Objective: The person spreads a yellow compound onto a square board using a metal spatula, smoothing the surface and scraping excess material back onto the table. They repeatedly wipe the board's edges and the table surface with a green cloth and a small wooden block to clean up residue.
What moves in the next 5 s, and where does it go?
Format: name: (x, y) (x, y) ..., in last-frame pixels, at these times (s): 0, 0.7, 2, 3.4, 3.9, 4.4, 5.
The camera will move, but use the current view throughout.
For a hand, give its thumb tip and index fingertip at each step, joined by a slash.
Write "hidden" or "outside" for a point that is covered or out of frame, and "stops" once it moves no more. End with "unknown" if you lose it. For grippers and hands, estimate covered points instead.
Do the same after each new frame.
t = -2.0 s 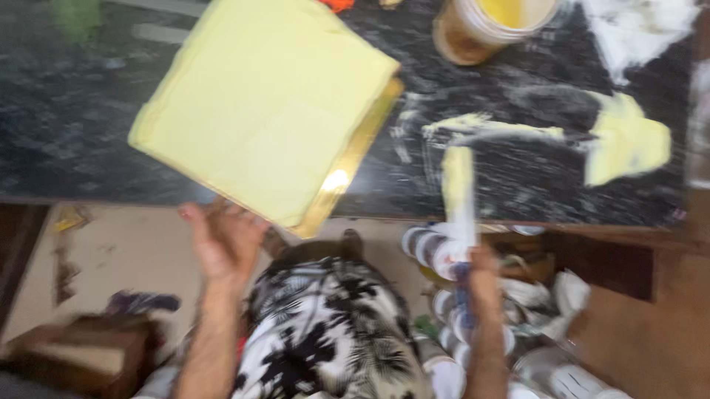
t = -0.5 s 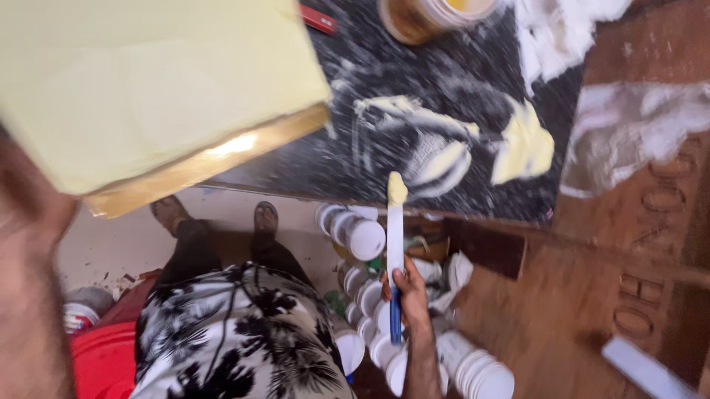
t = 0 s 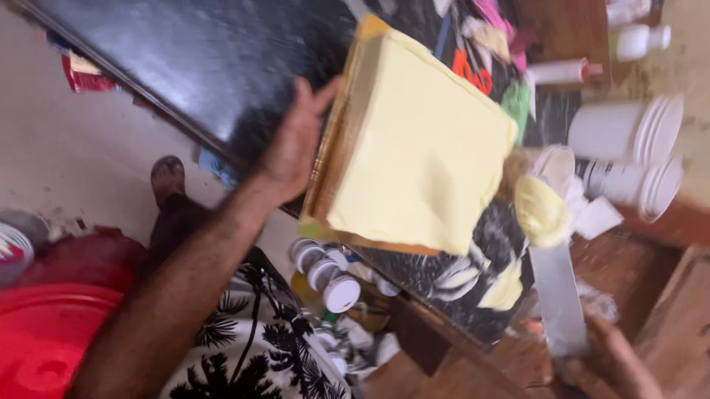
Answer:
yellow frosted cake on gold board: (410, 144) (391, 138) (386, 153) (412, 144) (440, 177) (413, 142) (404, 136)
blue-handled metal spatula: (558, 299) (417, 158) (466, 329) (448, 305) (566, 336) (452, 165) (436, 156)
round cake turntable: hidden (341, 119) hidden hidden hidden (361, 136) (361, 133)
left hand: (298, 87)/(346, 79) (299, 98)/(368, 102) (306, 173)/(322, 169) (353, 198)/(346, 167) (314, 199)/(354, 187) (318, 174)/(369, 175) (322, 163)/(375, 169)
right hand: (565, 363)/(565, 300) (453, 187)/(429, 151) (449, 351)/(458, 343) (440, 324)/(447, 314) (572, 376)/(564, 342) (506, 193)/(465, 163) (485, 174)/(448, 151)

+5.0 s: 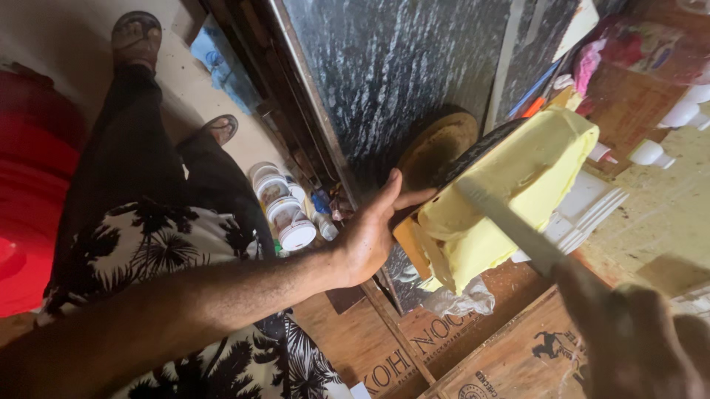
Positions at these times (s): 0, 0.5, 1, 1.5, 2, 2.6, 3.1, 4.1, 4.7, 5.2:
yellow frosted cake on gold board: (505, 194) (497, 191) (528, 183) (468, 140) (484, 136) (478, 181) (498, 156) (485, 204) (504, 204) (504, 204)
blue-handled metal spatula: (538, 246) (551, 229) (515, 291) (461, 324) (392, 293) (385, 265) (441, 231) (428, 285) stops
long wooden-handled knife: (506, 55) (506, 55) (506, 55) (506, 55) (506, 55) (506, 55) (506, 55) (506, 55) (506, 55) outside
round cake turntable: (449, 155) (444, 149) (478, 138) hidden hidden hidden hidden hidden hidden hidden
left hand: (391, 176)/(435, 196) (392, 165)/(439, 181) (437, 125)/(483, 141) (367, 184)/(363, 151) (344, 153)/(329, 140) (334, 175)/(342, 145) (338, 171)/(346, 147) (352, 116)/(331, 93) outside outside
right hand: (593, 306)/(562, 256) (592, 311)/(559, 261) (561, 350)/(539, 306) (466, 340)/(474, 331) (350, 319)/(376, 306) (361, 279)/(362, 273) (417, 254)/(429, 243) (376, 274)/(377, 276) (297, 246)/(306, 234) (315, 237)/(323, 220)

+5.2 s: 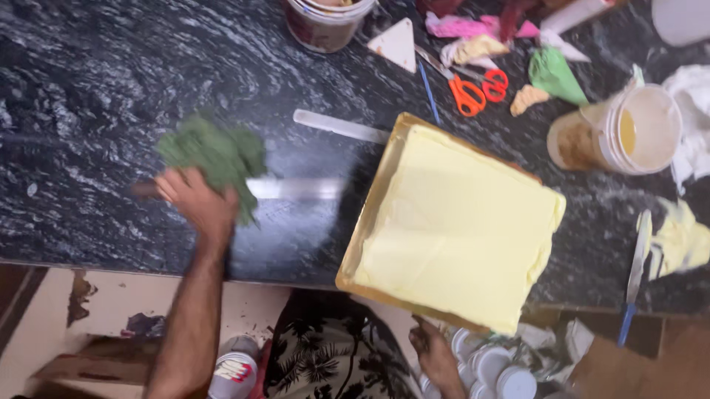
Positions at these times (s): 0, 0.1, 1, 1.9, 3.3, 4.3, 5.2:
green stringy cloth: (216, 157) (182, 122) (325, 364) outside (221, 225) (251, 332) (129, 236)
long red-handled palette knife: (355, 131) (355, 131) (355, 131) hidden (466, 162) outside outside
long wooden-handled knife: (266, 188) (241, 154) (192, 138) stops
left hand: (226, 180)/(200, 171) (186, 137)/(155, 126) outside/(356, 366) outside/(266, 383) (235, 234)/(214, 236) (259, 355)/(253, 325) (136, 273)/(70, 272)
right hand: (413, 337)/(416, 317) (412, 336)/(411, 316) outside/(353, 375) (273, 375)/(274, 333) (465, 173)/(465, 155) outside outside

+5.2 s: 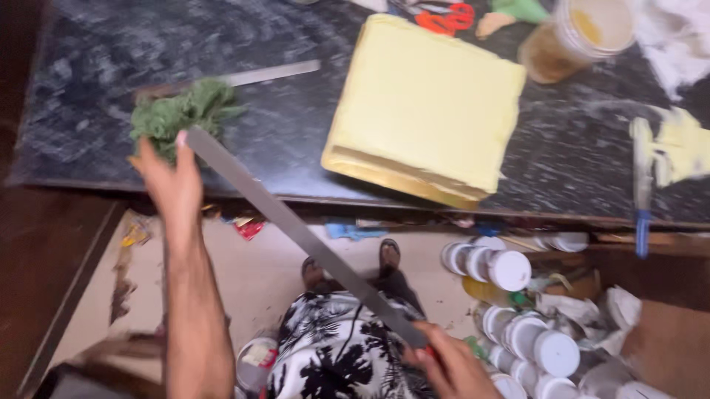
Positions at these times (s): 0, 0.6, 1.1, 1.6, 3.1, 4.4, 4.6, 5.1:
yellow frosted cake on gold board: (424, 111) (424, 111) (431, 131) (427, 127) (425, 134) (416, 133) stops
green stringy cloth: (183, 116) (220, 133) stops
long red-handled palette knife: (327, 260) (376, 319) (702, 254) (564, 215) (559, 212) (560, 239) (559, 210) (500, 196)
left hand: (185, 135)/(141, 136) (194, 236)/(202, 236) (340, 198)/(386, 187) (312, 192)/(358, 174) (326, 188)/(368, 184) (303, 192)/(352, 183) stops
right hand: (418, 349)/(410, 324) (481, 367)/(459, 343) (623, 334)/(652, 304) (571, 282)/(578, 257) (575, 280)/(577, 257) (553, 273)/(561, 253) (566, 269)/(572, 243) (525, 256)/(518, 226)

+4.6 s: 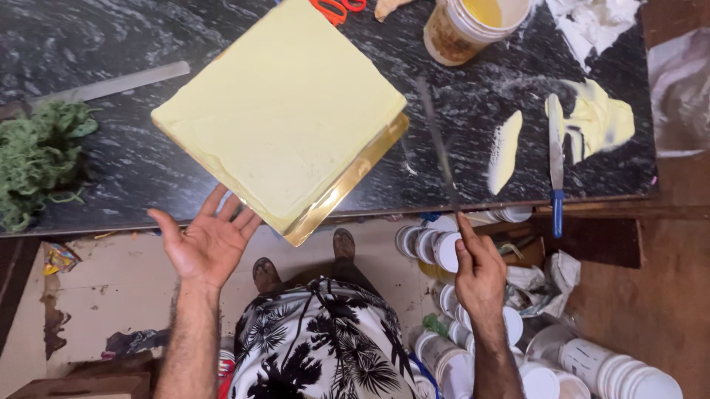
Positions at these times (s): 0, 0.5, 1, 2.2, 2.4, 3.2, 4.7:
yellow frosted cake on gold board: (280, 116) (278, 122) (286, 118) (297, 112) (296, 111) (265, 126) (256, 120)
long red-handled palette knife: (449, 183) (386, 179) (375, 155) (444, 134) (503, 179) (415, 123) (338, 141)
left hand: (147, 214)/(231, 185) (156, 214)/(237, 188) (222, 223)/(287, 205) (233, 213)/(297, 199) (184, 212)/(239, 179) (153, 198)/(195, 168) (153, 199)/(197, 168)
right hand: (460, 242)/(463, 215) (417, 238)/(407, 209) (409, 230)/(400, 204) (458, 200)/(458, 177) (500, 211)/(504, 184) (428, 179)/(431, 147) (370, 206)/(362, 177)

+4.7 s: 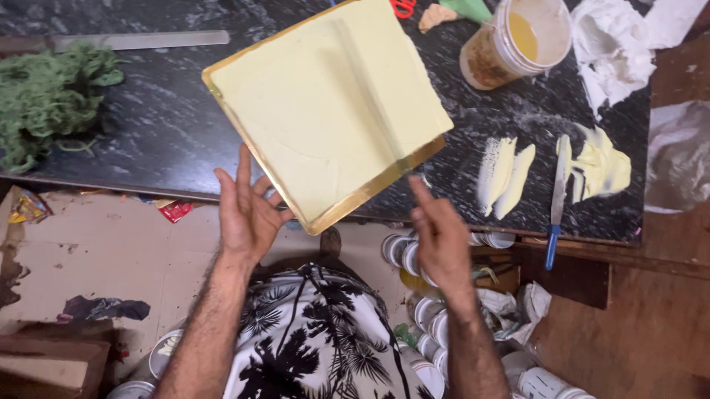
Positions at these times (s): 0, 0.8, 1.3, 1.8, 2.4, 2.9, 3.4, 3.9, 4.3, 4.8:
long red-handled palette knife: (394, 144) (370, 193) (480, 160) (454, 215) (496, 130) (441, 118) (410, 139) (321, 180) (497, 191) (481, 164)
left hand: (215, 172)/(246, 147) (229, 172)/(257, 147) (242, 194)/(297, 180) (234, 192)/(297, 175) (173, 162)/(237, 134) (201, 152)/(245, 135) (208, 154)/(247, 135) (209, 153)/(252, 135) (203, 152)/(247, 134) (203, 152)/(247, 134)
right hand: (415, 210)/(412, 181) (390, 237)/(385, 207) (473, 217)/(484, 193) (451, 241)/(461, 224) (487, 185)/(497, 152) (451, 159)/(452, 134) (423, 179)/(418, 151) (357, 225)/(345, 195) (485, 221)/(497, 204) (477, 211)/(484, 186)

